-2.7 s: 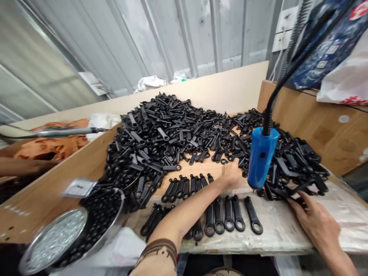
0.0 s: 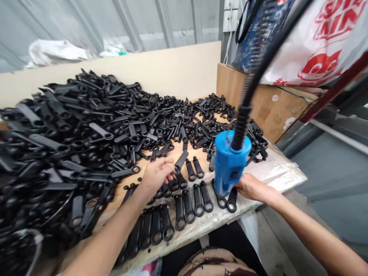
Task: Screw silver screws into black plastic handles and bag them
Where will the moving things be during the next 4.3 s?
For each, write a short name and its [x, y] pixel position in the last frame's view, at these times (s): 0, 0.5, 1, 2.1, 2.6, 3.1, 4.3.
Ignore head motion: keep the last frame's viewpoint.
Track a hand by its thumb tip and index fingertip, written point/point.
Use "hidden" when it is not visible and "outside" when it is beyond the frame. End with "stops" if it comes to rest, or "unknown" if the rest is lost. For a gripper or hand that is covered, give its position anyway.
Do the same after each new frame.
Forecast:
black plastic handle: [232, 199] [236, 191] [232, 187] stops
black plastic handle: [181, 160] [216, 222] [247, 191] hidden [234, 184] stops
black plastic handle: hidden hidden hidden [236, 167] [245, 183] [243, 182] [243, 182]
left hand: [175, 166]/[174, 163] [212, 236]/[208, 226] [255, 212]/[257, 207] [249, 204]/[243, 200] [242, 205]/[241, 201] [255, 215]/[255, 198] [250, 210]/[253, 196]
right hand: [238, 185]/[236, 191] [241, 205]/[235, 205] [243, 189]/[239, 181] [239, 169]/[234, 167] [240, 171]/[244, 175] unknown

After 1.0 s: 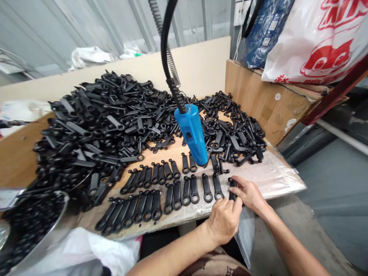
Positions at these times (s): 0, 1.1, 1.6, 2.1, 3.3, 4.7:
black plastic handle: [232, 190] hidden [219, 183] stops
black plastic handle: hidden [224, 165] [230, 182] stops
left hand: [236, 212]/[239, 207] [233, 203]/[229, 198] [225, 202]/[226, 199] [236, 215]/[239, 199] [233, 209]/[239, 196] [252, 207]/[254, 191]
right hand: [230, 188]/[229, 181] [227, 168]/[224, 166] [229, 170]/[233, 175] unknown

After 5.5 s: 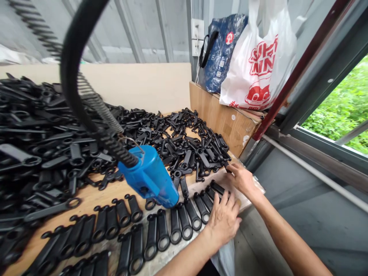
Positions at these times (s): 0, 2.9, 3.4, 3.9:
right hand: [229, 172]/[227, 171] outside unknown

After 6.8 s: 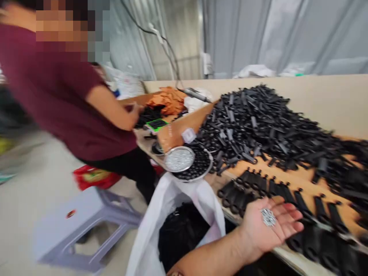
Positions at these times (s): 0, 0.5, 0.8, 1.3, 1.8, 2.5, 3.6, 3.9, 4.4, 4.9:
handful of silver screws: [268, 217] [316, 249] outside outside outside outside outside outside outside outside
left hand: [266, 199]/[283, 202] [320, 231]/[342, 239] outside outside outside outside outside outside outside outside

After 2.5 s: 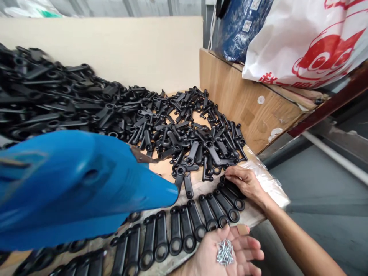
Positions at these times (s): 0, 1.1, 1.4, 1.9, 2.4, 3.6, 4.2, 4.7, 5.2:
handful of silver screws: [225, 252] [223, 261] [222, 260] [222, 257] [223, 255] [222, 254] [221, 256] [222, 251] [221, 254]
black plastic handle: [233, 188] [237, 190] [239, 187] [237, 187] hidden [248, 194] [247, 195] [239, 199] [241, 200]
left hand: [230, 226]/[249, 232] [228, 234]/[248, 242] [227, 233]/[246, 240] [226, 231]/[245, 238] [226, 230]/[245, 236] [225, 229]/[244, 236] [224, 229]/[243, 235] [224, 231]/[242, 238] unknown
right hand: [227, 177]/[224, 179] [241, 196]/[235, 196] [238, 192]/[233, 192] [236, 194]/[231, 194] [233, 191]/[232, 195] [252, 182]/[246, 184] [250, 180]/[247, 182] [245, 187]/[238, 186] [242, 157]/[241, 158]

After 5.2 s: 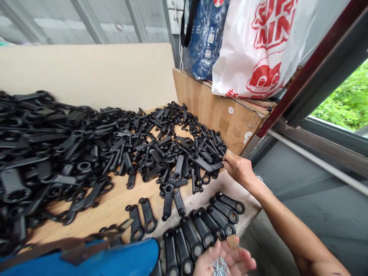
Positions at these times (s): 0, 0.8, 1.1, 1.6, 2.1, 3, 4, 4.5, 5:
handful of silver screws: [220, 265] [220, 272] [223, 272] [222, 275] outside outside outside outside outside
black plastic handle: [216, 166] [236, 188] [230, 188] [236, 169] [255, 184] hidden hidden [247, 188] [245, 191]
black plastic handle: hidden [244, 178] [241, 170] [241, 170] [241, 170] [239, 177] [240, 195] stops
right hand: [226, 162]/[226, 163] [244, 171]/[237, 171] [235, 193]/[231, 193] [235, 179]/[235, 162] [253, 188]/[256, 186] [236, 190]/[235, 187] [256, 200]/[243, 202] [253, 193]/[245, 193] [232, 169]/[227, 168]

